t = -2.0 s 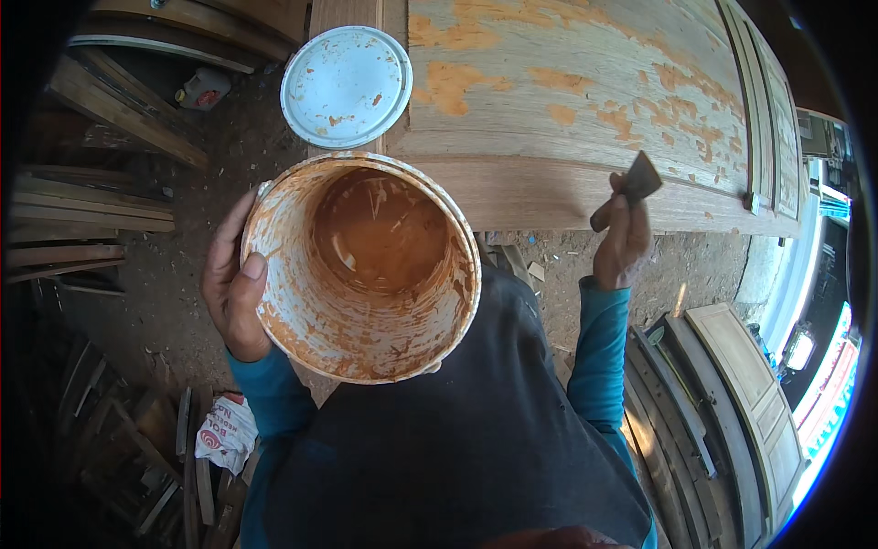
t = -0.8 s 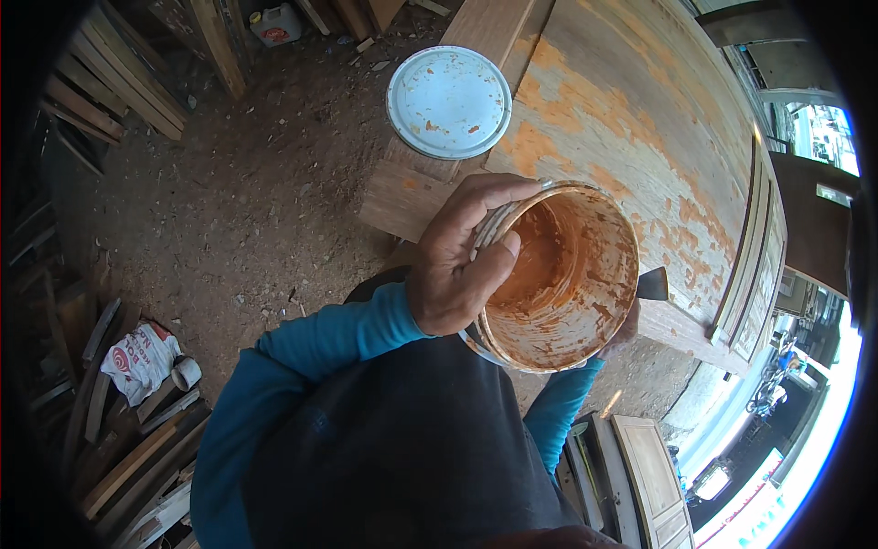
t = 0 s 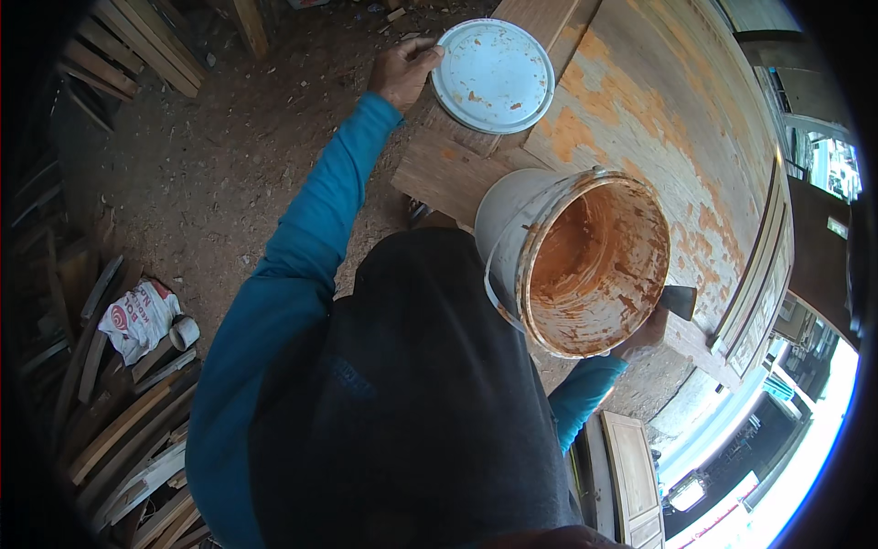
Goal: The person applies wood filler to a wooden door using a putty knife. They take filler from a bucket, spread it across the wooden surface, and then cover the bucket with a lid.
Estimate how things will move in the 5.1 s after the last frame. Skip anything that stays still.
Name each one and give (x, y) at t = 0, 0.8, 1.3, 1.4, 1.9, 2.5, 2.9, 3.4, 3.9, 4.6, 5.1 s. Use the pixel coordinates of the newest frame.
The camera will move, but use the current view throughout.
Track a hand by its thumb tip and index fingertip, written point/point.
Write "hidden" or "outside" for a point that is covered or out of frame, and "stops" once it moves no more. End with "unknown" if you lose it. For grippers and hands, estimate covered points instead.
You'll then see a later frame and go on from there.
white bucket of orange filler: (573, 258) (573, 258) (573, 258) (573, 258) (573, 258) (573, 258) (573, 258) (573, 258) (657, 278) (652, 288) (655, 298)
round white bucket lid: (492, 75) (444, 205) (559, 195) (597, 194) (315, 153) (282, 118) (443, 69) (530, 78) (524, 71) stops
putty knife: (674, 301) (658, 294) (678, 312) (682, 316) (648, 343) (475, 349) (499, 322) (650, 391) (660, 268) (656, 289) (652, 306)
left hand: (439, 49)/(431, 42) (427, 146)/(463, 155) (554, 176)/(570, 177) (580, 170)/(597, 174) (320, 139)/(358, 111) (277, 95)/(292, 96) outside/(411, 5) (593, 83)/(586, 36) (655, 252)/(700, 213) (636, 315)/(687, 261) (642, 305)/(691, 256)
right hand: (654, 293)/(650, 284) (650, 300)/(645, 289) (665, 313)/(662, 300) (667, 314)/(667, 301) (637, 343)/(638, 335) (470, 357)/(466, 359) (495, 330)/(491, 329) (636, 394)/(640, 386) (664, 300)/(667, 294) (607, 318)/(607, 317) (658, 335)/(654, 327)

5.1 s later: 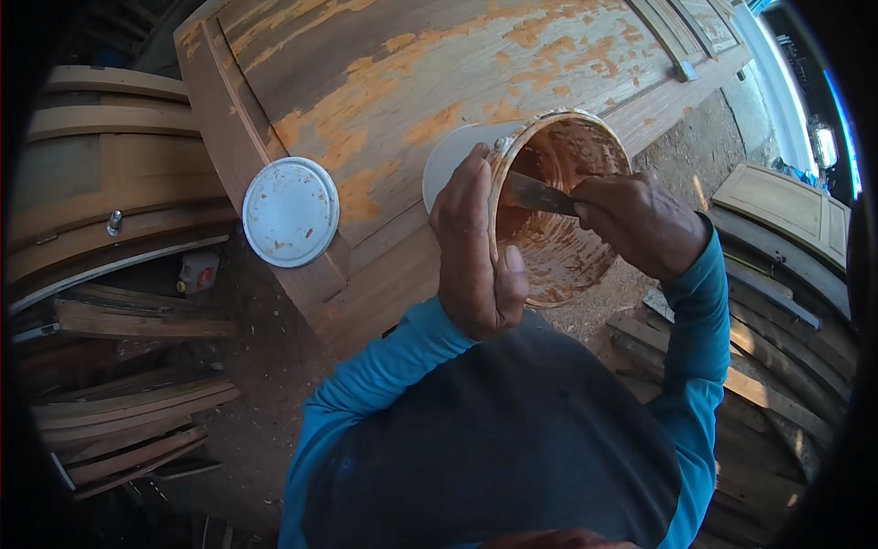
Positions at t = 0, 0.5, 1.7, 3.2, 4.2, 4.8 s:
white bucket of orange filler: (532, 203) (543, 194) (477, 176) stops
putty knife: (549, 199) (607, 173) (369, 316) (343, 308) (347, 321) (336, 322)
left hand: (509, 249)/(476, 162) (499, 224)/(465, 137) (265, 263)/(258, 243) (290, 230)/(276, 204) (289, 233)/(275, 210) (286, 238)/(278, 211)
right hand: (585, 212)/(579, 204) (638, 202)/(619, 193) (399, 349)/(373, 319) (358, 340)/(349, 311) (369, 352)/(355, 322) (355, 352)/(340, 324)

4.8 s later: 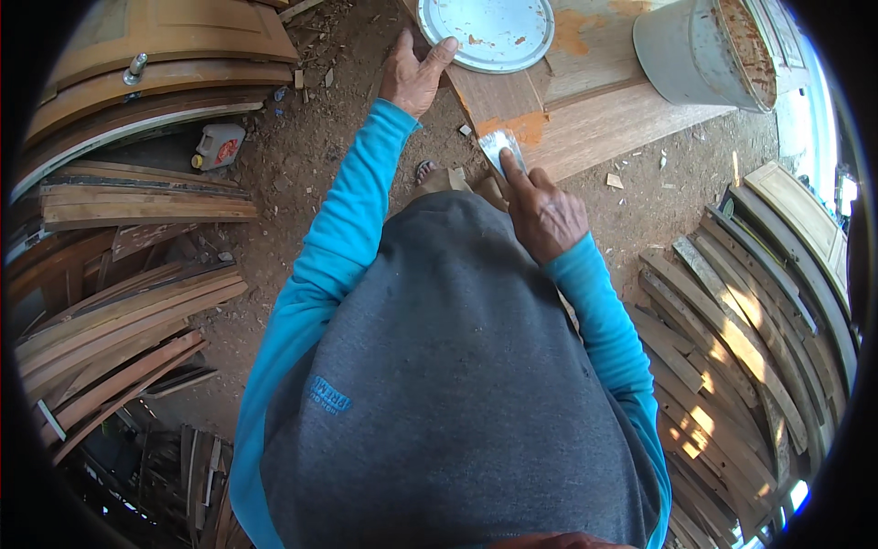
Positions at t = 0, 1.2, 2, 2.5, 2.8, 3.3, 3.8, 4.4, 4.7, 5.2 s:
putty knife: (505, 155) (548, 136) (526, 151) (604, 187) (649, 196) (636, 169) (629, 60) (608, 24) (593, 68) (589, 60)
left hand: (458, 46)/(415, 31) (452, 43)/(401, 32) (450, 42)/(409, 24) (503, 110)/(481, 53) (589, 229)/(615, 177) (587, 150)/(603, 99) (511, 138)/(502, 85) (522, 122)/(497, 84) stops
right hand: (522, 196)/(511, 158) (560, 173)/(553, 140) (543, 192)/(535, 162) (599, 220)/(612, 184) (637, 221)/(652, 191) (626, 198)/(639, 167) (650, 81)/(648, 64) (600, 53)/(610, 52) (583, 52)/(595, 57) (582, 48)/(591, 44)

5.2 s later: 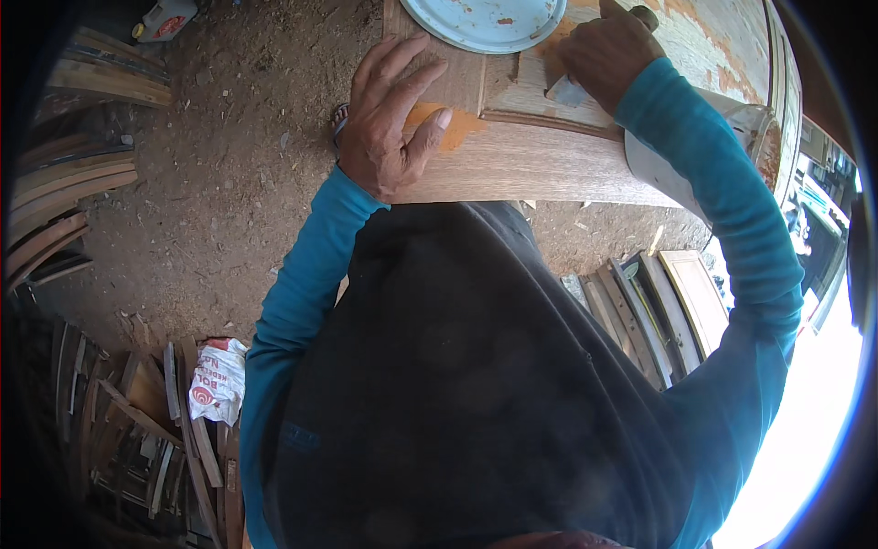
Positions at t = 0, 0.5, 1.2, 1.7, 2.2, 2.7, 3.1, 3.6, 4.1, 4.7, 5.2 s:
putty knife: (572, 85) (579, 110) (522, 182) (464, 202) (544, 210) (469, 229) (464, 262) (438, 281) (443, 291) (432, 277) (429, 283)
left hand: (446, 113)/(440, 65) (433, 113)/(439, 65) (411, 76)/(383, 7) (408, 74)/(389, 8) (402, 68)/(386, 0) (343, 56)/(344, 15) (340, 198)/(334, 148) (370, 252)/(369, 200) (371, 264)/(371, 215) (353, 260)/(348, 211) (363, 253)/(361, 203)
right hand: (572, 69)/(585, 71) (603, 133)/(613, 110) (504, 193)/(541, 177) (459, 222)/(478, 201) (522, 233)/(538, 218) (451, 246)/(471, 231) (447, 277)/(467, 260) (428, 303)/(438, 283) (434, 312)/(440, 293) (427, 298)/(435, 278) (421, 305)/(429, 285)

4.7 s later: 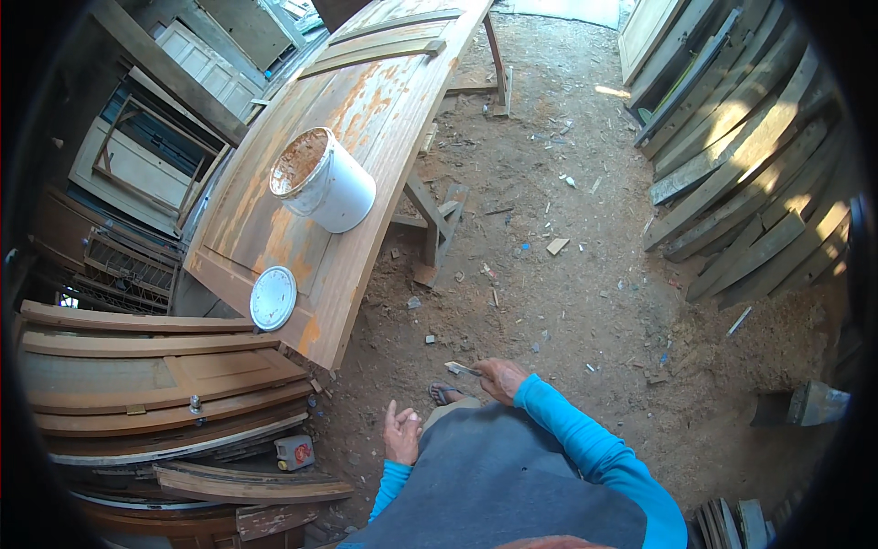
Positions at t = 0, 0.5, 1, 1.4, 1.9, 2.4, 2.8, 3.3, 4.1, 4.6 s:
putty knife: (464, 369) (479, 373) (472, 395) (456, 378) (382, 334) (370, 316) (381, 319) (363, 323) (373, 293) (389, 264)
left hand: (413, 416)/(391, 402) (410, 407)/(385, 391) (413, 402)/(390, 389) (373, 379)/(335, 369) (366, 367)/(328, 353) (362, 375)/(327, 355) (353, 376)/(329, 356) (353, 372)/(329, 361) (356, 353)/(332, 349) (360, 356)/(336, 351)
right hand: (482, 380)/(474, 367) (496, 387)/(489, 374) (487, 401)/(482, 386) (476, 391)/(466, 377) (394, 350)/(395, 340) (374, 333)/(380, 330) (389, 331)/(393, 328) (383, 332)/(372, 319) (396, 298)/(389, 287) (403, 271)/(407, 264)

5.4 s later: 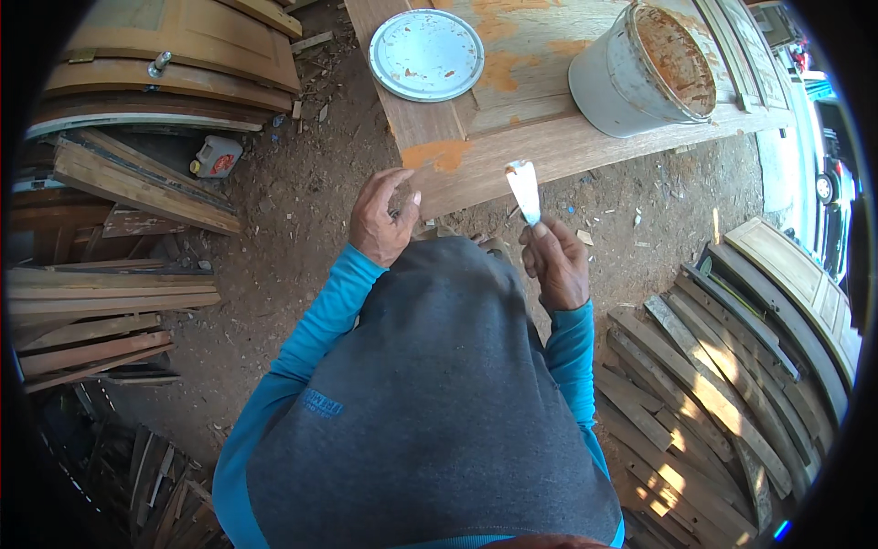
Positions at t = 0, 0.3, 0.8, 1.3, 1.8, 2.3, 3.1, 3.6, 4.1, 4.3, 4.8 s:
white bucket of orange filler: (642, 71) (642, 71) (642, 71) (642, 71) (642, 71) (642, 71) (642, 71) (656, 77) (690, 105) (689, 108) (698, 105)
putty knife: (525, 196) (731, 142) (678, 114) (696, 126) (698, 124) (716, 126) (768, 117) (732, 108) (713, 109) (709, 108) (718, 149)
left hand: (414, 199)/(406, 172) (408, 159)/(402, 131) (440, 121)/(430, 95) (403, 98)/(381, 78) (364, 76)/(331, 70) (353, 87)/(333, 80) (510, 35)/(473, 2) (666, 60)/(646, 12) (723, 104)/(732, 67) (731, 115)/(742, 79) (734, 111)/(739, 74)
right hand: (543, 225)/(528, 218) (716, 182)/(713, 161) (663, 166)/(684, 131) (678, 189)/(706, 154) (688, 176)/(711, 141) (715, 178)/(724, 140) (756, 142)/(758, 124) (746, 140)/(747, 120) (732, 133)/(728, 118) (726, 138)/(724, 126) (731, 162)/(730, 149)

